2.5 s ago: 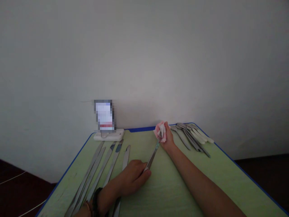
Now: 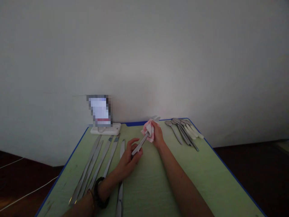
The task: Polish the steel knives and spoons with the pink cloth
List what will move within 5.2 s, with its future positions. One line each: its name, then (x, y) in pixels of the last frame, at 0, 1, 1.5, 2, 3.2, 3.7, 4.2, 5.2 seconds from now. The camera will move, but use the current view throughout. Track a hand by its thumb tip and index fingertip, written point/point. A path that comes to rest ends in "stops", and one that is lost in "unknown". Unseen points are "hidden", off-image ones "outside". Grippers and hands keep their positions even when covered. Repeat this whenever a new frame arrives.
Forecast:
pink and white cloth: (149, 130) (154, 125) (147, 129) (145, 132) (153, 128) stops
left hand: (141, 151)/(140, 140) (132, 147)/(139, 142) (140, 147)/(142, 145) (138, 147)/(139, 140) (141, 156)/(144, 141) (141, 156)/(144, 142) stops
right hand: (151, 120)/(149, 126) (160, 116)/(156, 118) (151, 120)/(147, 124) (148, 122)/(145, 126) (156, 117)/(154, 118) (155, 118)/(152, 119) stops

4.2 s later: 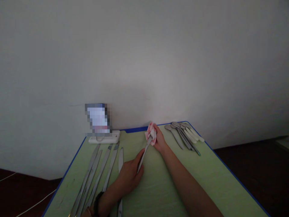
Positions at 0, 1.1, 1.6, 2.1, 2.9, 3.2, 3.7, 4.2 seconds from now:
steel table knife: (147, 146) (147, 147) (145, 146) (145, 145) (141, 141) (136, 154) (126, 138) (130, 138)
pink and white cloth: (151, 133) (151, 134) (149, 135) (149, 133) (169, 135) (171, 156) (160, 134) (166, 115)
left hand: (141, 165)/(144, 149) (142, 167)/(144, 150) (140, 164)/(142, 148) (141, 157)/(145, 156) (118, 149)/(117, 157) (116, 152)/(110, 162) (101, 143)/(102, 152) (119, 146)/(121, 157)
right hand: (153, 123)/(150, 125) (152, 124)/(150, 125) (152, 123)/(148, 127) (153, 121)/(148, 127) (161, 134)/(161, 138) (163, 157)/(170, 163) (156, 133)/(155, 139) (182, 104)/(167, 104)

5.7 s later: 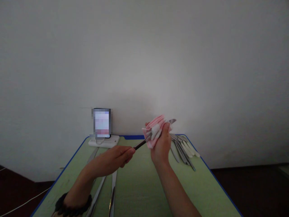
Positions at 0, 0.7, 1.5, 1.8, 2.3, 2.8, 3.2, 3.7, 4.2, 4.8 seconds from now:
steel table knife: (145, 141) (144, 143) (116, 148) (117, 149) (135, 158) (133, 146) (132, 155) (117, 152) (114, 154) (121, 156)
pink and white cloth: (155, 130) (139, 143) (145, 159) (144, 163) (137, 167) (156, 156) (144, 166) (145, 166) (145, 171) (133, 170)
left hand: (134, 149)/(125, 162) (123, 135)/(124, 137) (78, 126)/(70, 139) (83, 127)/(76, 141) (114, 133)/(108, 148) (111, 130)/(108, 134) (104, 130)/(98, 144) (87, 130)/(78, 143) (79, 130)/(71, 144) (91, 127)/(85, 138)
right hand: (168, 122)/(152, 122) (136, 136)/(141, 145) (139, 158)/(143, 163) (139, 162)/(144, 167) (130, 166)/(139, 168) (149, 154)/(154, 158) (137, 167)/(143, 167) (138, 167)/(142, 168) (135, 173)/(141, 173) (124, 170)/(132, 171)

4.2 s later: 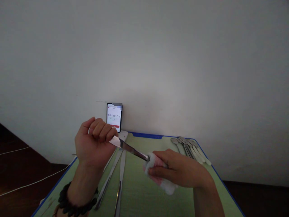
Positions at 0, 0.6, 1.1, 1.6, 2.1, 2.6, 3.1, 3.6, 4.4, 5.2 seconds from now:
steel table knife: (129, 148) (134, 151) (131, 148) (137, 152) (130, 145) (132, 147) (136, 151) (136, 154) (128, 148) (129, 149)
pink and white cloth: (158, 171) (146, 168) (152, 164) (146, 164) (155, 163) (153, 164) (145, 165) (150, 171) (156, 169) (157, 169)
left hand: (97, 120)/(89, 133) (108, 119)/(103, 129) (101, 118)/(95, 132) (110, 121)/(106, 135) (98, 117)/(93, 131) (102, 118)/(97, 133) (110, 119)/(105, 131) (96, 113)/(102, 131) (92, 114)/(87, 131) (97, 118)/(89, 132)
right hand: (149, 172)/(154, 173) (137, 167)/(144, 169) (142, 162)/(149, 166) (137, 165)/(144, 164) (147, 164)/(152, 162) (145, 166)/(151, 164) (137, 166)/(144, 164) (138, 170)/(148, 173) (148, 169)/(154, 168) (148, 170)/(155, 170)

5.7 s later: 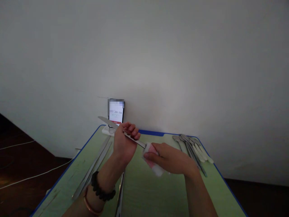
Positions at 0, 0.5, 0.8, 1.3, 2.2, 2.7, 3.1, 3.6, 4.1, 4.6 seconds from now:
steel table knife: (128, 136) (134, 125) (133, 121) (127, 119) (146, 141) (145, 144) (150, 151) (151, 147) (155, 149) (154, 145)
pink and white cloth: (152, 159) (165, 154) (159, 156) (173, 147) (165, 126) (159, 131) (172, 135) (158, 137) (181, 132) (168, 132)
left hand: (132, 122)/(128, 127) (132, 120)/(135, 118) (145, 128)/(146, 130) (134, 118)/(136, 121) (145, 146)/(140, 158) (147, 147)/(141, 153) (149, 159)/(142, 164) (153, 151)/(146, 157) (155, 156)/(142, 161) (152, 150)/(143, 157)
right hand: (145, 154)/(153, 160) (156, 148)/(165, 157) (151, 148)/(161, 158) (165, 140)/(168, 147) (174, 121)/(167, 113) (166, 122)/(164, 120) (180, 122)/(179, 130) (164, 124)/(164, 131) (198, 119)/(189, 124) (182, 122)/(170, 127)

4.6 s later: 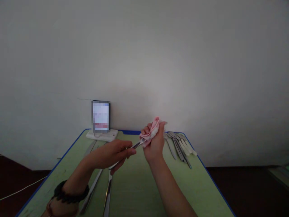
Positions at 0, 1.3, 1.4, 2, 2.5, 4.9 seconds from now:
steel table knife: (138, 145) (143, 145) (143, 146) (146, 133) (147, 143) (141, 131)
pink and white cloth: (151, 131) (173, 128) (177, 129) (144, 135) (174, 130) hidden
left hand: (136, 150)/(127, 158) (133, 154)/(121, 163) (132, 154)/(120, 163) (136, 147)/(127, 159) (136, 149)/(127, 161) (136, 140)/(130, 150)
right hand: (164, 119)/(153, 126) (187, 116)/(178, 120) (191, 117)/(183, 121) (156, 119)/(147, 130) (188, 118)/(178, 123) unknown

